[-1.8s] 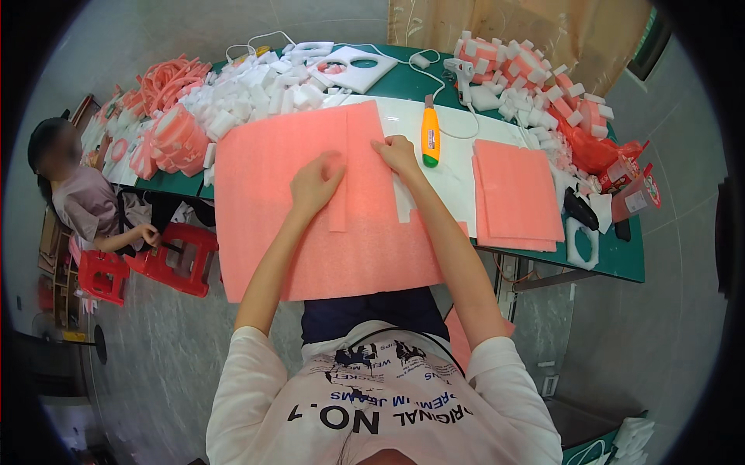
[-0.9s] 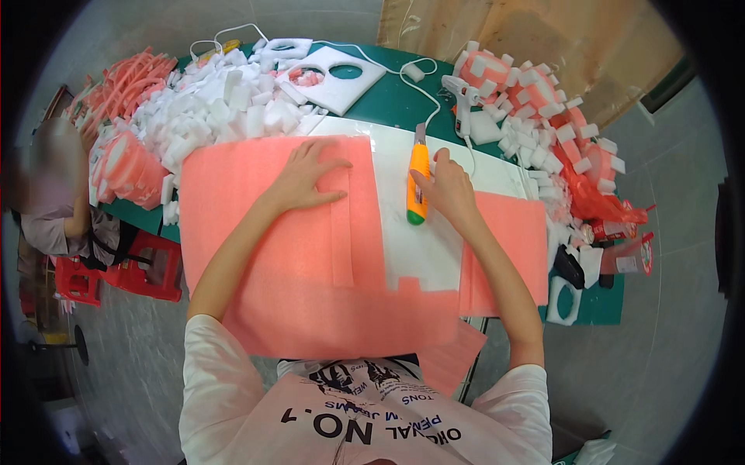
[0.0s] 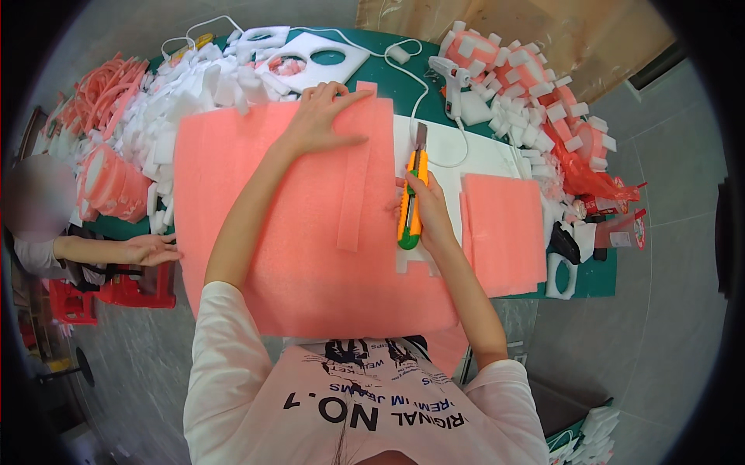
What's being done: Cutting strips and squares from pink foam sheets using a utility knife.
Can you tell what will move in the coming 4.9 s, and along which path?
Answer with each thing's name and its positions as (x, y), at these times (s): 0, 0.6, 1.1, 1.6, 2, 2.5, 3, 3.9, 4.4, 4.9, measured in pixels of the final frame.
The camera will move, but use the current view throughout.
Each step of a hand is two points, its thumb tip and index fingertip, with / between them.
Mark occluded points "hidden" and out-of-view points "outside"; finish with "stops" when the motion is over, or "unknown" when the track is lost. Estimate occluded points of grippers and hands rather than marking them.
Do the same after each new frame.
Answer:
orange and green utility knife: (413, 194) (296, 137) (215, 125) (408, 167) (391, 162) (378, 160) stops
left hand: (362, 139)/(369, 94) (350, 158)/(350, 118) (380, 153)/(379, 117) (364, 146)/(369, 109) (359, 132)/(365, 110) (357, 132)/(367, 108) (355, 133)/(365, 111) (358, 135)/(364, 111) stops
right hand: (410, 175)/(408, 174) (275, 134)/(274, 134) (194, 130)/(193, 126) (412, 145)/(413, 149) (384, 162)/(397, 159) (367, 177)/(391, 159) (370, 175)/(391, 159) (373, 169)/(393, 154) (385, 184)/(395, 144) (381, 188)/(392, 148)

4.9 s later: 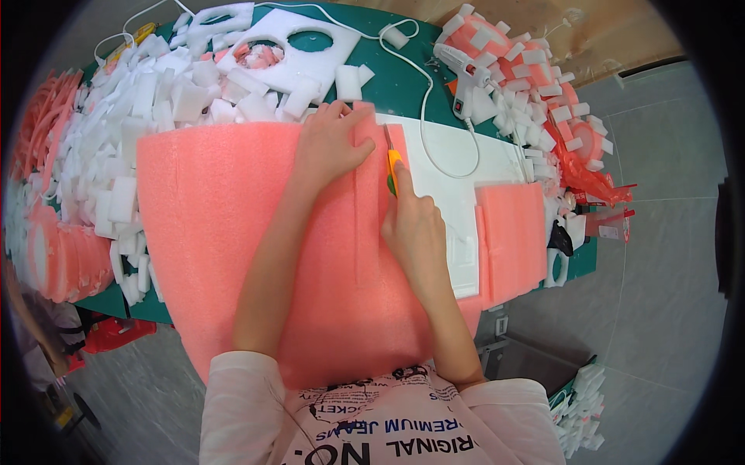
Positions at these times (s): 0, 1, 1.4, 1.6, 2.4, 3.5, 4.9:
orange and green utility knife: (396, 173) (397, 205) (396, 213) (399, 216) (398, 230) (401, 262) (406, 295)
right hand: (398, 212)/(407, 163) (396, 239)/(409, 195) (398, 257)/(408, 205) (404, 258)/(414, 205) (400, 278)/(410, 224) (404, 311)/(412, 256) (404, 336)/(418, 289)

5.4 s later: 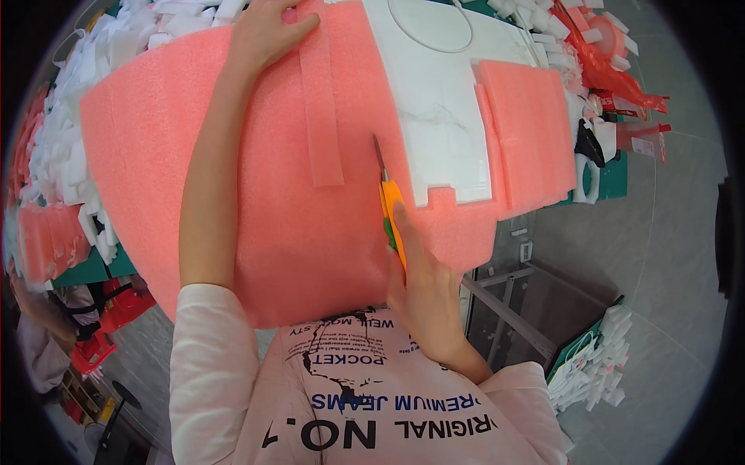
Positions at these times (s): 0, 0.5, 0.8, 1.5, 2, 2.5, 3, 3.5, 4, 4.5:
orange and green utility knife: (392, 210) (395, 234) (396, 240) (404, 270) (410, 284) (426, 304) (475, 230) (475, 221) (470, 224) (482, 214)
right hand: (399, 261)/(403, 206) (402, 279)/(407, 223) (399, 282)/(405, 228) (406, 298)/(414, 248) (413, 313)/(417, 265) (431, 323)/(441, 274) (507, 238)/(491, 207) (508, 225)/(485, 202) (515, 219)/(479, 199) (535, 218)/(493, 196)

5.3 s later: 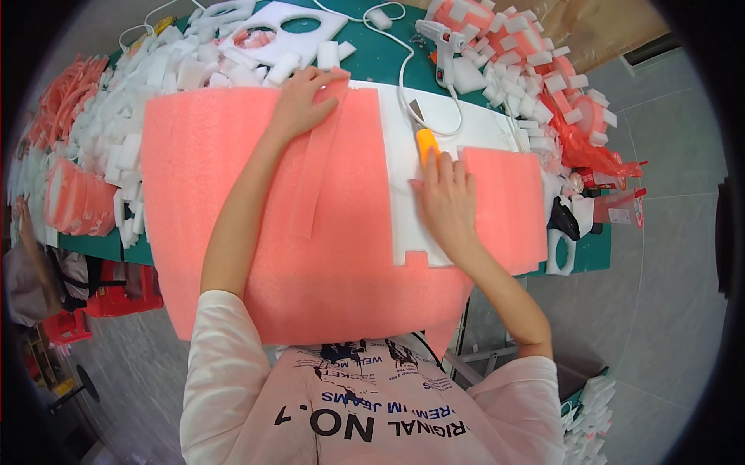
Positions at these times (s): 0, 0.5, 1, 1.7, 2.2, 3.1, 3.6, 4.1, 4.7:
long pink foam strip: hidden hidden (381, 164) (383, 160) (380, 164) (396, 143) (456, 149) (451, 172) (392, 115)
left hand: (330, 100)/(343, 77) (347, 106)/(347, 80) (348, 110)/(350, 83) (347, 110)/(348, 91) (353, 115)/(350, 88) stops
right hand: (427, 177)/(434, 147) (369, 165)/(390, 153) (372, 145)/(382, 157) (366, 92)/(375, 93) (366, 133)/(366, 121) (381, 216)/(374, 193) (400, 227)/(391, 205) (386, 264)/(373, 247) (382, 209)/(380, 193)

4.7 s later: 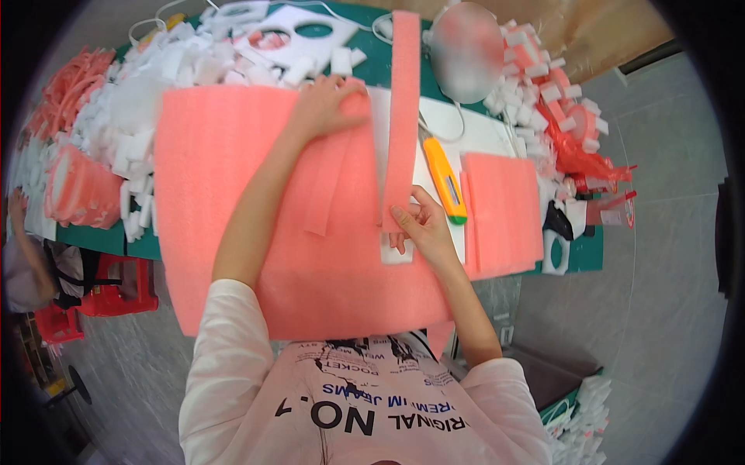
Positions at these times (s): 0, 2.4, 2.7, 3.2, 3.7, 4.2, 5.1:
long pink foam strip: (403, 120) hidden (61, 184) (41, 221) (59, 252) (59, 253) (66, 292)
right hand: (392, 207)/(389, 193) (83, 179)/(86, 173) (91, 181)/(99, 182) (71, 215)/(77, 204) (86, 247)/(85, 241) (86, 248)/(84, 242) (109, 338)/(108, 337)

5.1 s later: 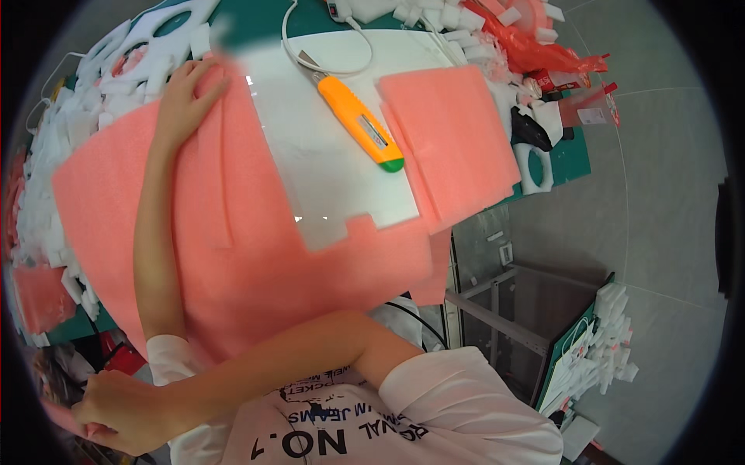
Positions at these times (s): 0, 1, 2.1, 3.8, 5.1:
left hand: (223, 81)/(225, 60) (252, 66)/(248, 47) (66, 82)/(102, 31) (77, 391)/(74, 385) (27, 272)/(23, 259)
right hand: (103, 433)/(102, 433) (110, 399)/(100, 396) (63, 203)/(64, 167) (139, 287)/(139, 288) (140, 286)/(138, 289)

